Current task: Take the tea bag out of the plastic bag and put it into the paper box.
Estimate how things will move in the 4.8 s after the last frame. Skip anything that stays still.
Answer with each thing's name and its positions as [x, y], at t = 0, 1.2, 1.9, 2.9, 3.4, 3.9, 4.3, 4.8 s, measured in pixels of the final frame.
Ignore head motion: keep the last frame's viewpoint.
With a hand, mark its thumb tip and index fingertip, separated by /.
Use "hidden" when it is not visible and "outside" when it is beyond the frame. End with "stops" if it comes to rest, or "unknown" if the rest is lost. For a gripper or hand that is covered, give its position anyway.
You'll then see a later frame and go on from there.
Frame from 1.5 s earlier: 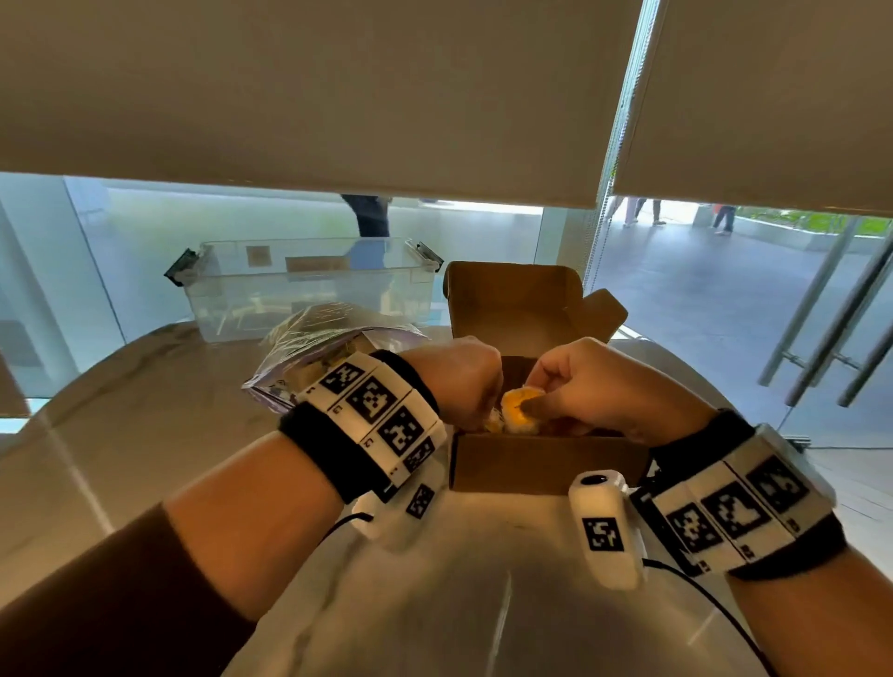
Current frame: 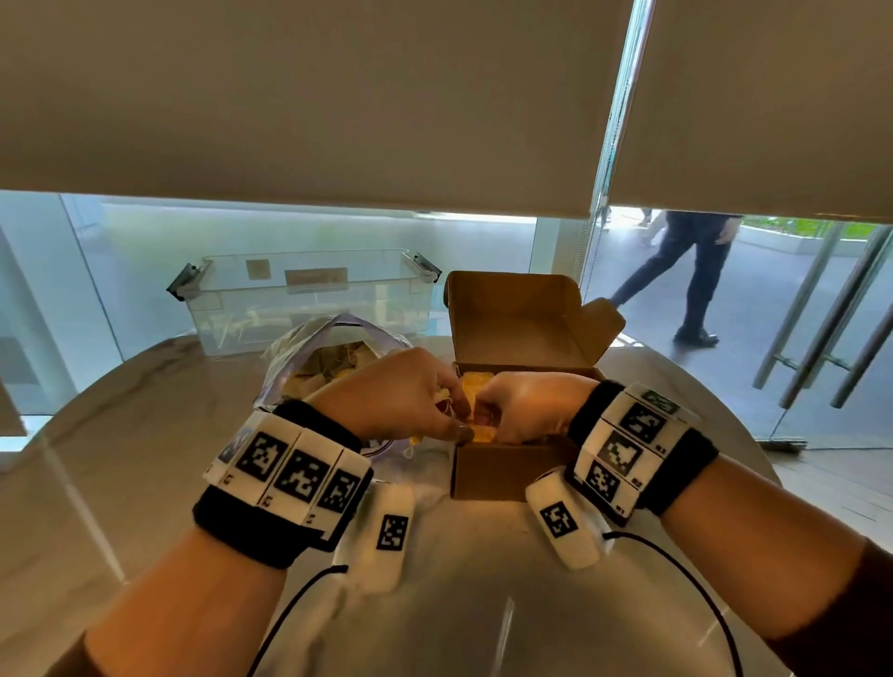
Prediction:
tea bag with yellow tag: hidden [440, 360] [476, 340] [498, 373] [538, 399] [509, 430] [477, 432] [483, 430]
left hand: [477, 432]/[477, 413] [440, 328]/[459, 328] [452, 333]/[458, 333] [487, 361]/[489, 354] [491, 424]/[490, 422] [488, 410]/[480, 417] [485, 409]/[484, 398] [478, 427]/[471, 400]
right hand: [482, 442]/[473, 433] [441, 341]/[450, 342] [477, 350]/[489, 296] [496, 356]/[490, 351] [527, 394]/[535, 395] [509, 433]/[503, 433] [484, 445]/[473, 441] [487, 452]/[475, 435]

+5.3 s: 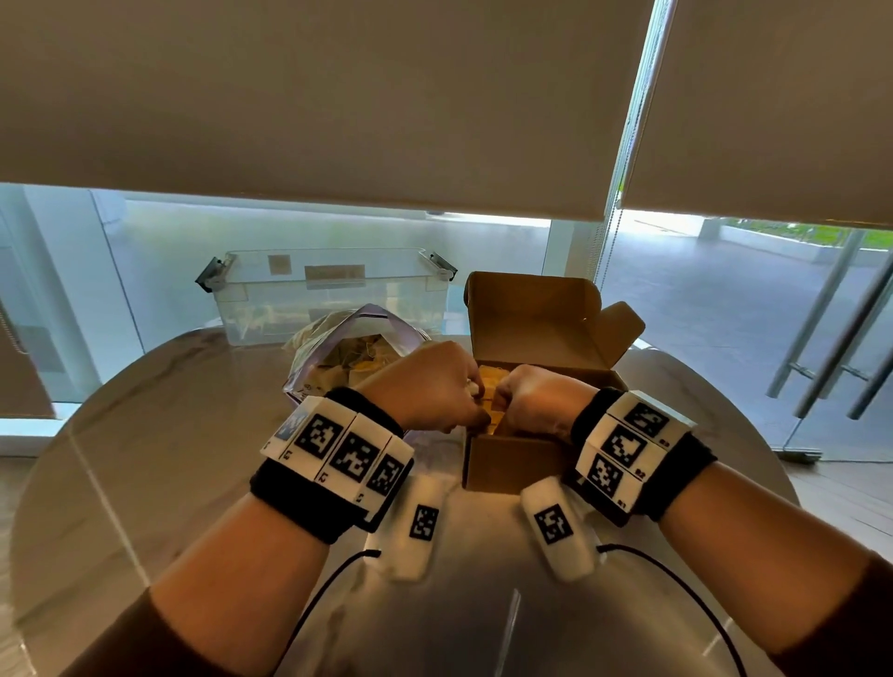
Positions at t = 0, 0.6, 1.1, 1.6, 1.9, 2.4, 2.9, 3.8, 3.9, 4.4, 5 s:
tea bag with yellow tag: hidden [425, 348] [438, 350] [467, 335] [486, 328] [516, 326] [553, 389] [497, 411] [495, 412] [501, 423] [502, 428]
left hand: [497, 417]/[489, 393] [449, 316]/[457, 319] [448, 333]/[471, 310] [453, 327]/[474, 299] [460, 315]/[483, 313] [455, 328]/[476, 313] [513, 407]/[499, 395] [491, 387]/[500, 379] [487, 386]/[496, 376] [489, 402]/[484, 383] [495, 402]/[487, 393]
right hand: [492, 434]/[492, 422] [491, 363]/[498, 347] [460, 330]/[448, 327] [464, 341]/[470, 325] [488, 323]/[483, 313] [524, 320]/[524, 311] [551, 387]/[553, 380] [504, 434]/[487, 426] [501, 437]/[482, 425] [528, 418]/[499, 412] [523, 417]/[505, 417]

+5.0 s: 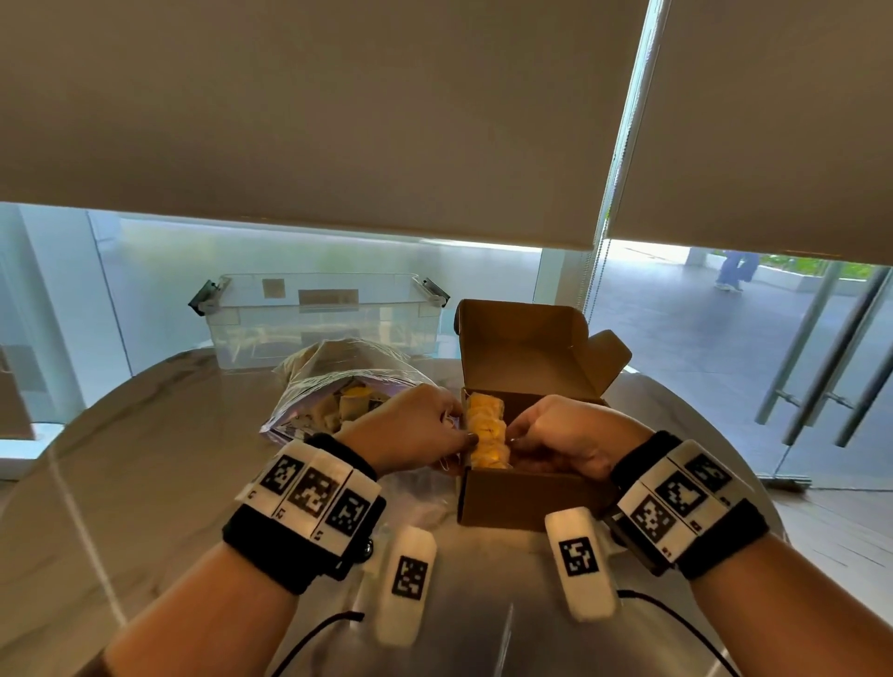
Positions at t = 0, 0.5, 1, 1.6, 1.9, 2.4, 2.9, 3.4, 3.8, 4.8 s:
tea bag with yellow tag: hidden [466, 380] [488, 380] [529, 356] [527, 364] [518, 424] stops
clear plastic zip bag: [346, 391] [346, 391] [346, 391] [346, 391] [346, 391] [346, 391] [346, 391] [355, 399] [338, 396] [330, 402]
left hand: [485, 431]/[478, 422] [463, 386]/[467, 343] [483, 390]/[475, 345] [481, 438]/[477, 408] [486, 443]/[480, 416] [487, 439]/[478, 411] [487, 440]/[481, 411] [411, 390]/[437, 376] [308, 388]/[333, 345] [342, 440]/[342, 338]
right hand: [513, 446]/[495, 446] [490, 381]/[483, 380] [492, 378]/[493, 377] [531, 360]/[529, 345] [517, 354]/[522, 355] [508, 422]/[512, 409] [506, 422]/[508, 397] [485, 369]/[488, 360] [342, 411]/[319, 403] [346, 442]/[338, 417]

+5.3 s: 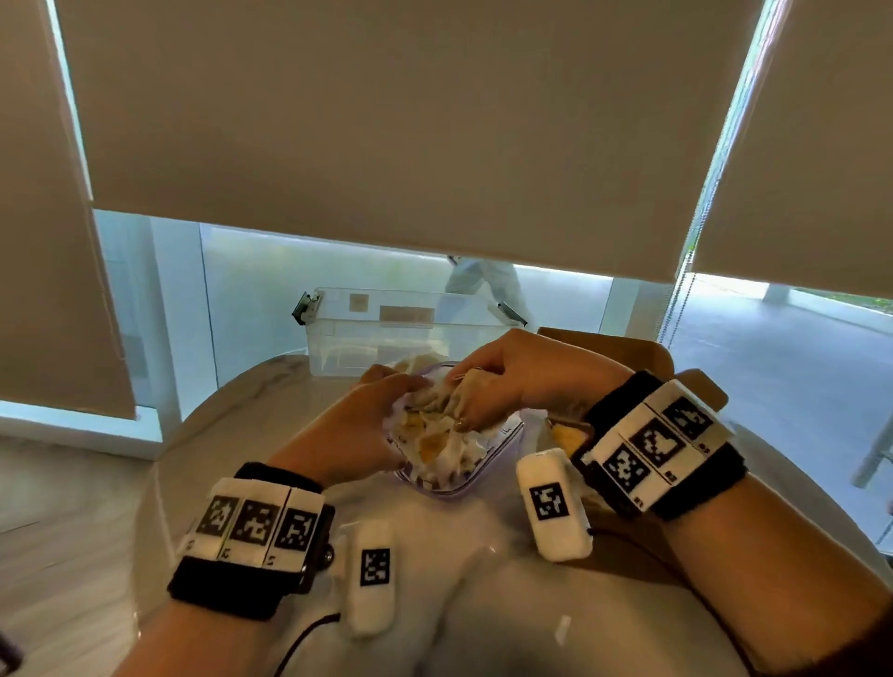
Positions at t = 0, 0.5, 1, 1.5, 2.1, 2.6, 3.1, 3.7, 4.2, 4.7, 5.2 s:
bunch of tea bags: [467, 396] [553, 345] [622, 330] [610, 330] [597, 327] [539, 368] [598, 324] [609, 313] [559, 356] [524, 396] [514, 405]
clear plastic zip bag: [446, 433] [458, 409] stops
left hand: [420, 457]/[435, 380] [536, 394]/[516, 320] [543, 373]/[537, 391] [484, 343]/[503, 365] [539, 349]/[552, 372] [526, 330]/[536, 357] [560, 441]/[574, 429] [578, 428]/[556, 388] [538, 338]/[543, 329] [526, 341]/[543, 389] [516, 350]/[544, 363]
right hand: [457, 417]/[434, 383] [544, 355]/[533, 329] [618, 330]/[599, 312] [616, 331]/[597, 313] [601, 328]/[582, 309] [529, 372]/[521, 358] [600, 322]/[582, 308] [619, 316]/[607, 300] [566, 357]/[544, 344] [514, 393]/[522, 363] [534, 365]/[536, 373]

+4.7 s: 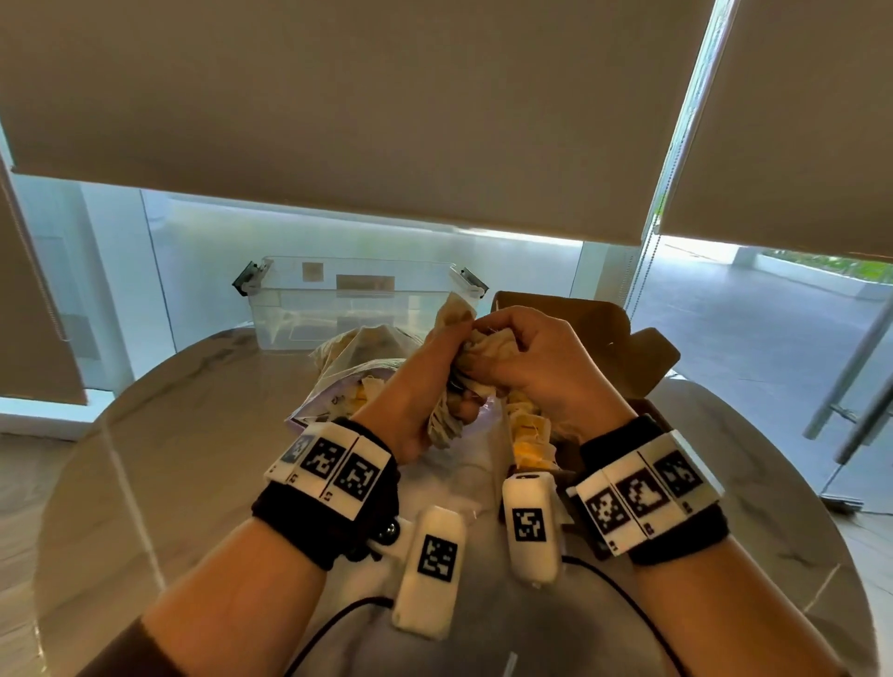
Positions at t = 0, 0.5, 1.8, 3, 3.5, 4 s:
bunch of tea bags: [469, 363] [462, 373] [489, 436] [489, 460] [490, 452] [471, 411]
tea bag with yellow tag: hidden [499, 334] [603, 322] [560, 430] stops
left hand: [469, 303]/[490, 355] [460, 314]/[494, 327] [517, 392]/[543, 400] [521, 443]/[539, 460] [523, 431]/[539, 452] [500, 373]/[513, 402]
right hand: [459, 359]/[467, 328] [481, 329]/[485, 338] [597, 318]/[572, 272] [550, 413]/[554, 405] [544, 415]/[554, 396] [497, 324]/[505, 334]

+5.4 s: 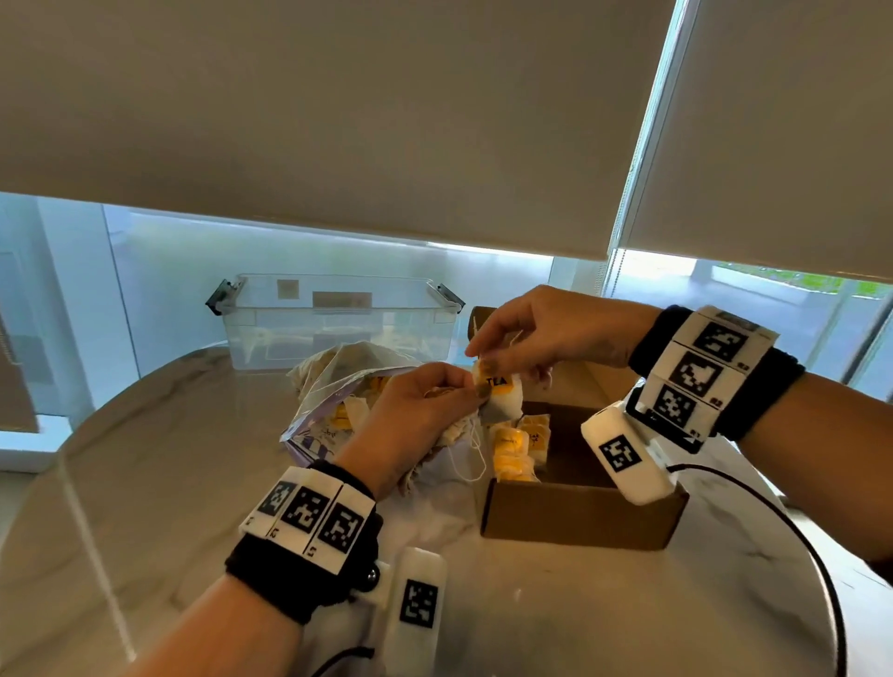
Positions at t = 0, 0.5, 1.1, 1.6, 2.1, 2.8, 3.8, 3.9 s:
bunch of tea bags: [449, 438] [451, 494] [454, 495] [454, 492] [455, 489] [456, 456] [436, 411] [438, 414]
tea bag with yellow tag: [500, 391] [554, 437] [538, 453] [541, 448] [541, 443] [539, 431] stops
left hand: [487, 386]/[487, 391] [508, 454]/[514, 447] [506, 453]/[514, 443] [504, 451]/[516, 444] [503, 452]/[513, 445] [489, 398]/[504, 420] [451, 367]/[444, 326] [460, 372]/[439, 321]
right hand: [480, 362]/[470, 359] [553, 425]/[546, 416] [537, 439]/[523, 439] [553, 415]/[547, 406] unknown

